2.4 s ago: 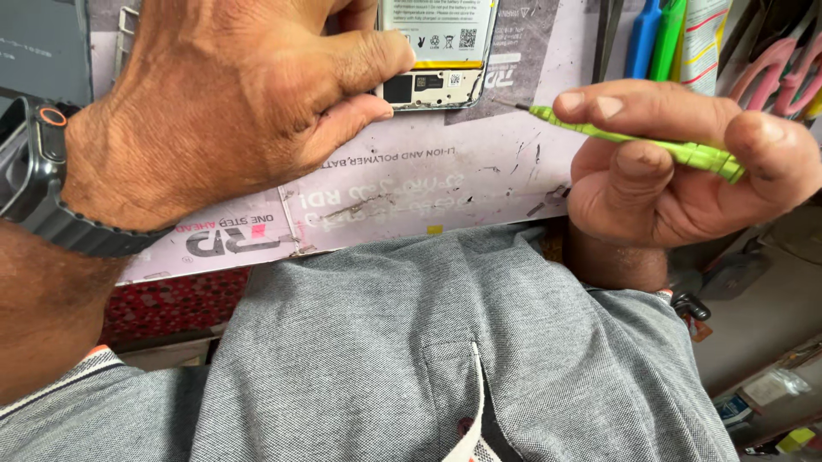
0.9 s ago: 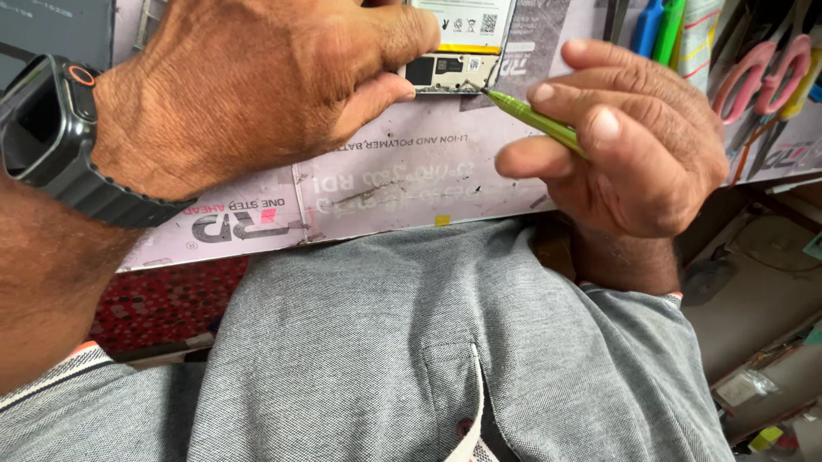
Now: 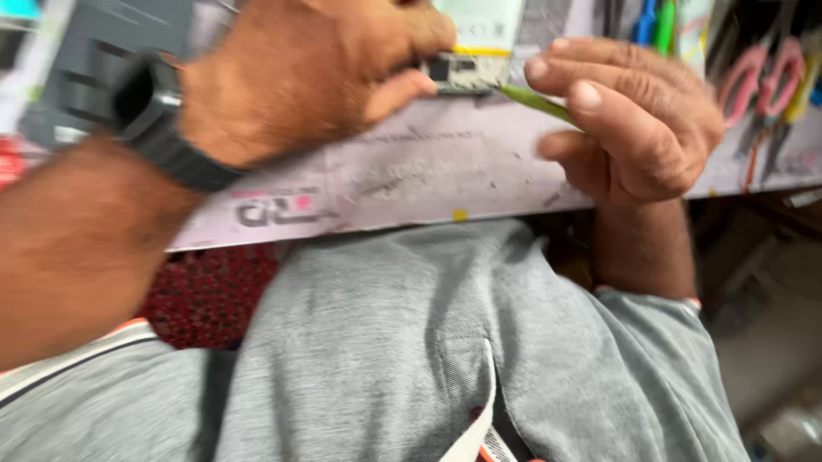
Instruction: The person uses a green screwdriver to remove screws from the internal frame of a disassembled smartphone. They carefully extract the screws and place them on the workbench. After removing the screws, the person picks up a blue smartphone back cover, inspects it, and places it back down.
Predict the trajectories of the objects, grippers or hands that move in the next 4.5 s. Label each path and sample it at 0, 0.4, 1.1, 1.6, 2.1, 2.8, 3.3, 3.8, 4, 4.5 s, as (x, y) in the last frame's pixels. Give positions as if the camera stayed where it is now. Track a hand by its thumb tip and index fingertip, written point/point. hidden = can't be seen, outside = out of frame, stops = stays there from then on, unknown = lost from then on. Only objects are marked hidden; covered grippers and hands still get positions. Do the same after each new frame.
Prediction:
green screwdriver: (546, 105) (541, 101) (536, 96) (540, 97) (537, 95) hidden hidden hidden (534, 93) hidden
disassembled smartphone body: (478, 28) (471, 30) (479, 39) (477, 40) (482, 41) (485, 41) (480, 41) stops
left hand: (437, 95)/(453, 45) (434, 90)/(446, 42) (411, 84)/(452, 43) (415, 87)/(449, 48) stops
right hand: (532, 143)/(579, 81) (543, 131)/(570, 79) (537, 130)/(568, 75) (558, 126)/(575, 75) (549, 108)/(561, 79) (544, 104)/(556, 83) (548, 98)/(554, 77) (532, 104)/(556, 82) (545, 101)/(560, 82) (550, 107)/(550, 94)

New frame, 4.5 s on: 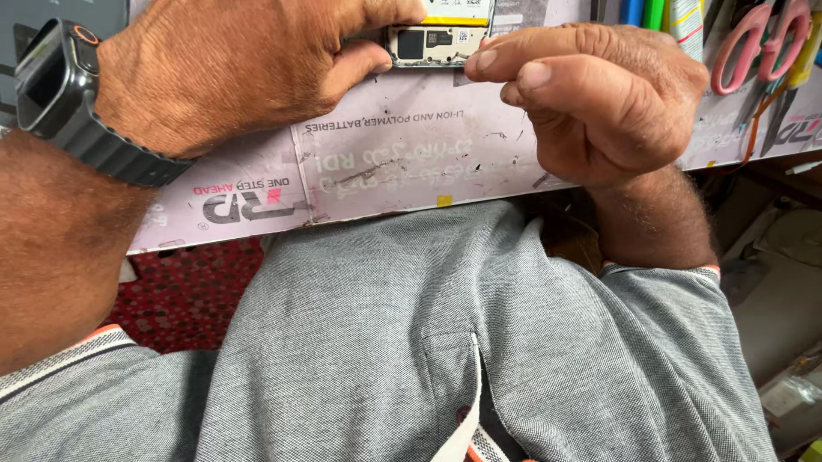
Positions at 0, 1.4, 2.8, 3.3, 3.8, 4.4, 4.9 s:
green screwdriver: hidden (522, 54) (463, 83) (594, 76) hidden hidden hidden
disassembled smartphone body: (444, 15) (425, 30) outside stops
blue phone back cover with gray inside: (51, 15) (51, 15) (51, 15) (51, 15) (51, 15) (51, 15) (125, 124)
left hand: (391, 69)/(409, 20) (396, 61)/outside unknown
right hand: (530, 82)/(529, 67) (534, 57)/outside (456, 95)/(502, 38) (548, 87)/(582, 17) (331, 30)/outside (339, 16)/outside (320, 32)/outside

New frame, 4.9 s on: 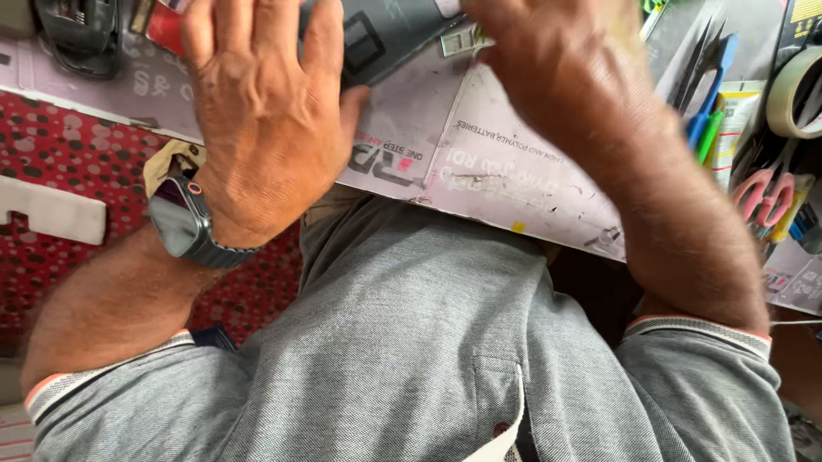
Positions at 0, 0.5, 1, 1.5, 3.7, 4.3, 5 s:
green screwdriver: hidden (509, 74) (694, 128) (622, 183) hidden hidden (702, 147)
disassembled smartphone body: outside outside outside outside (574, 112) (554, 112) (573, 125)
blue phone back cover with gray inside: (372, 32) (234, 45) (355, 75) (407, 16) (382, 34) (388, 56) (570, 90)
left hand: (346, 88)/outside (300, 102)/(264, 62) (327, 72)/(288, 65) (380, 109)/(391, 69) (370, 81)/(341, 0) (361, 37)/(337, 28) (570, 97)/(554, 81)
right hand: (483, 48)/(478, 7) (526, 64)/(514, 48) (722, 102)/(707, 109) (625, 99)/(641, 123) (586, 104)/(592, 86) (565, 118)/(580, 132) (552, 130)/(588, 124)

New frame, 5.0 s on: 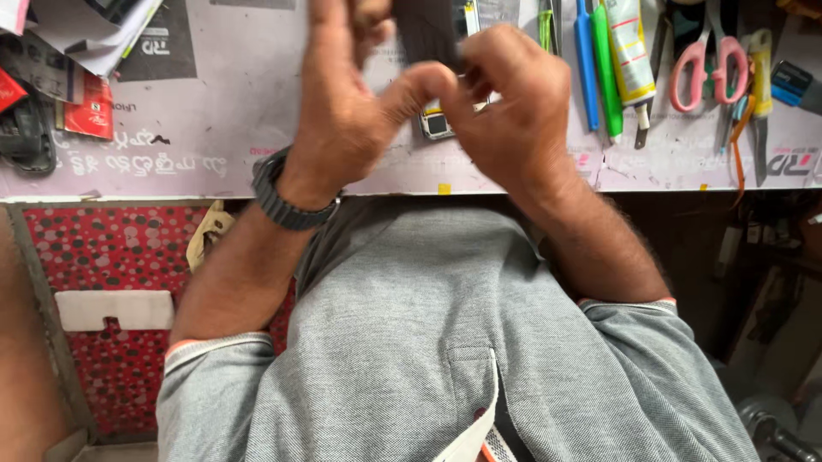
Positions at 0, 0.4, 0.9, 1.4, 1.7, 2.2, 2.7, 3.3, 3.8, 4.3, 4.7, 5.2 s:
disassembled smartphone body: (452, 64) (452, 64) (418, 59) (453, 47) (454, 50) (444, 52) (420, 58) (418, 63) (424, 66) (429, 66) (416, 47) (442, 18)
blue phone back cover with gray inside: (426, 32) (443, 47) (450, 49) (456, 45) (454, 47) (444, 53) (419, 59) (418, 63) (427, 65) (428, 66) (406, 48) (437, 18)
left hand: (410, 39)/(396, 31) (435, 41)/outside (408, 117)/(398, 65) (434, 138)/(417, 72) (434, 144)/(414, 79) (419, 91)/(412, 2) (414, 42)/outside outside/(428, 12) unknown
right hand: (437, 77)/(464, 58) (433, 118)/(472, 52) (428, 111)/(476, 32) (430, 101)/(494, 25) (446, 83)/(497, 28) (468, 86)/(484, 34) (482, 79)/(460, 65) (451, 130)/(475, 49) (404, 148)/(443, 73) (472, 112)/(461, 93) (446, 121)/(458, 94) (465, 95)/(486, 72)

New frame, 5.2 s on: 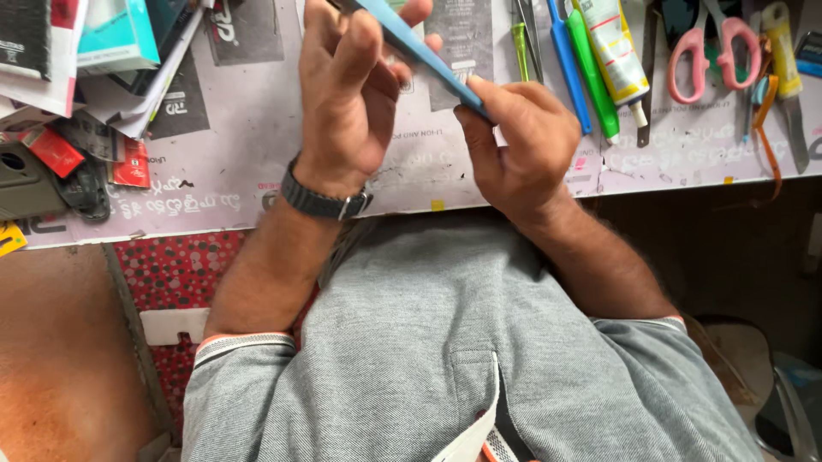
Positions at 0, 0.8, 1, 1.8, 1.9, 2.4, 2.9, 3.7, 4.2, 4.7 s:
disassembled smartphone body: (411, 45) (374, 86) (393, 72) (378, 58) (382, 60) (376, 78) (367, 85) (363, 96) (361, 100) (368, 98)
blue phone back cover with gray inside: (408, 45) hidden hidden (384, 55) (387, 57) (381, 76) (375, 84) (372, 95) stops
left hand: (360, 45)/outside (250, 41)/(421, 26) (276, 19)/outside (265, 22)/outside (273, 29)/outside (296, 43)/outside (364, 87)/outside (357, 94)/outside (306, 61)/(357, 4) (322, 38)/outside
right hand: (454, 108)/(468, 85) (431, 159)/(428, 126) (450, 140)/(440, 118) (407, 161)/(453, 72) (404, 158)/(449, 73) (402, 177)/(443, 82) (417, 181)/(423, 120) (424, 186)/(418, 144) (419, 199)/(414, 133) (429, 165)/(441, 107)

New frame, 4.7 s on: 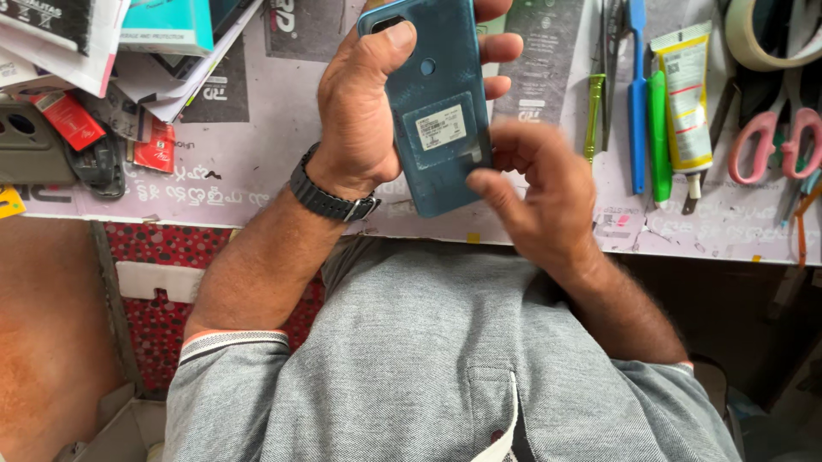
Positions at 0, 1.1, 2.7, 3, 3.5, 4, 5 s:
disassembled smartphone body: (430, 105) (510, 90) (509, 96) (511, 87) (540, 64) stops
blue phone back cover with gray inside: (430, 105) (515, 81) (390, 84) (356, 89) (289, 97) (373, 71) (379, 76)
left hand: (399, 33)/(461, 0) (481, 156)/(492, 110) (337, 58)/(327, 69) unknown
right hand: (466, 181)/(489, 124) (530, 100)/(551, 72) (484, 135)/(544, 63) (476, 106)/(503, 59) (408, 77)/(414, 78) unknown

